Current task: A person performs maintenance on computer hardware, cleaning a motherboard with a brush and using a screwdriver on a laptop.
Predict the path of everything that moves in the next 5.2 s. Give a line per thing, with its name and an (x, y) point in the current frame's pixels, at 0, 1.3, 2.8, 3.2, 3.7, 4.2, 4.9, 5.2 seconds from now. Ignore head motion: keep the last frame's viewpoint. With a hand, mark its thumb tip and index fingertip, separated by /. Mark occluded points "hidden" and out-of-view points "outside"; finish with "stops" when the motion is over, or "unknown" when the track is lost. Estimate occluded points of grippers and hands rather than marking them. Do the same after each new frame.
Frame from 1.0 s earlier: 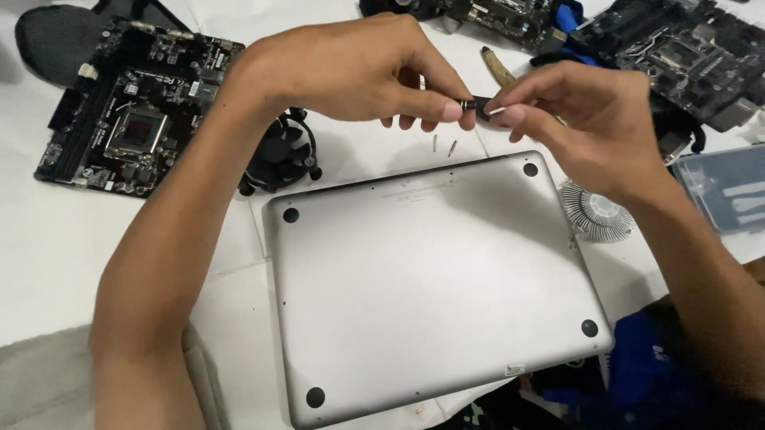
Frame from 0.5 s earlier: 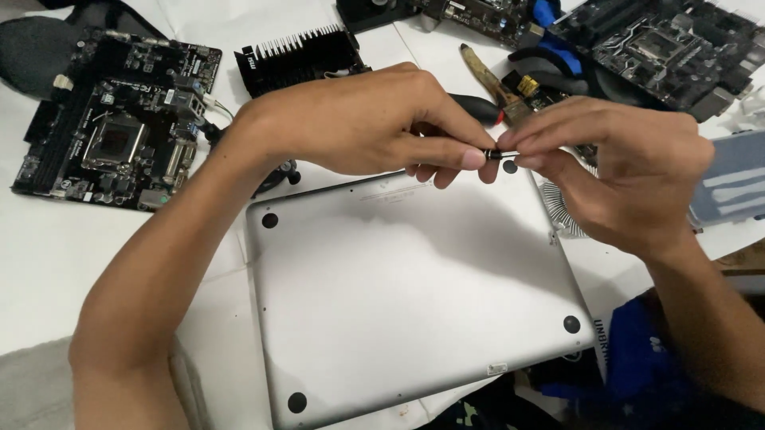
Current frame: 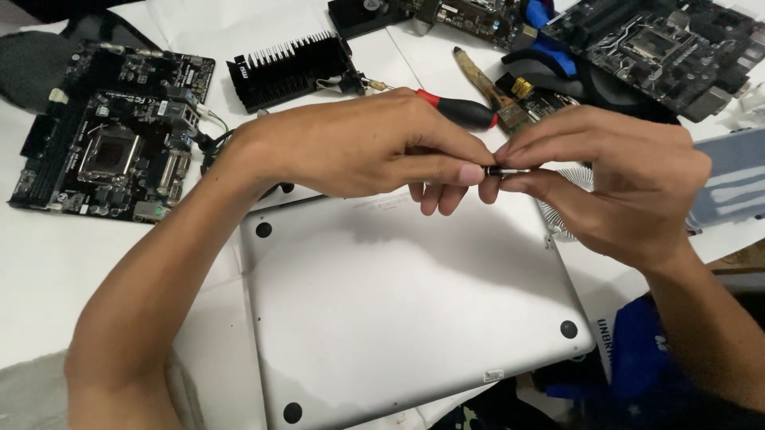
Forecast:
precision screwdriver with black, yellow and white handle: (490, 171) (647, 201) (682, 405) (641, 402) (635, 371) (629, 371) (663, 379) (668, 380)
small silver screwdriver bit: (512, 171) (552, 241) (567, 359) (561, 346) (582, 361) (587, 370) hidden hidden
left hand: (478, 180)/(477, 209) (506, 293)/(531, 199) (515, 392)/(569, 312) (534, 385)/(579, 313) (550, 383)/(592, 316) (601, 407)/(627, 360) (626, 408)/(648, 394) (625, 407)/(635, 392)
right hand: (494, 182)/(514, 161) (653, 181)/(639, 176) outside/(691, 391) (623, 426)/outside (640, 378)/(683, 370) (673, 391)/(651, 357) (626, 385)/(667, 322) (633, 385)/(671, 320)

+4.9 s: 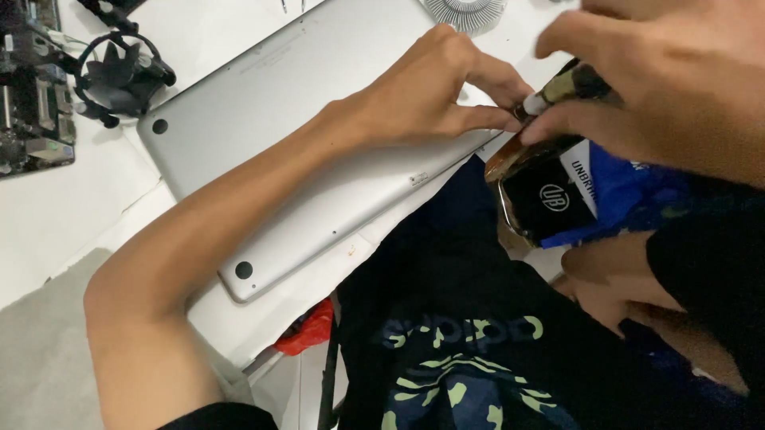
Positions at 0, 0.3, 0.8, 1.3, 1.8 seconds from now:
precision screwdriver with black, yellow and white handle: (552, 92) (556, 90) (553, 88) (555, 49) (548, 33)
left hand: (522, 131)/(536, 107) (521, 130)/(524, 110) (516, 127)/(539, 106) (517, 117)/(539, 93) (509, 104)/(520, 82)
right hand: (532, 126)/(547, 40) (539, 124)/(551, 36) (550, 95)/(561, 70) (502, 141)/(516, 119) (489, 118)/(494, 111)

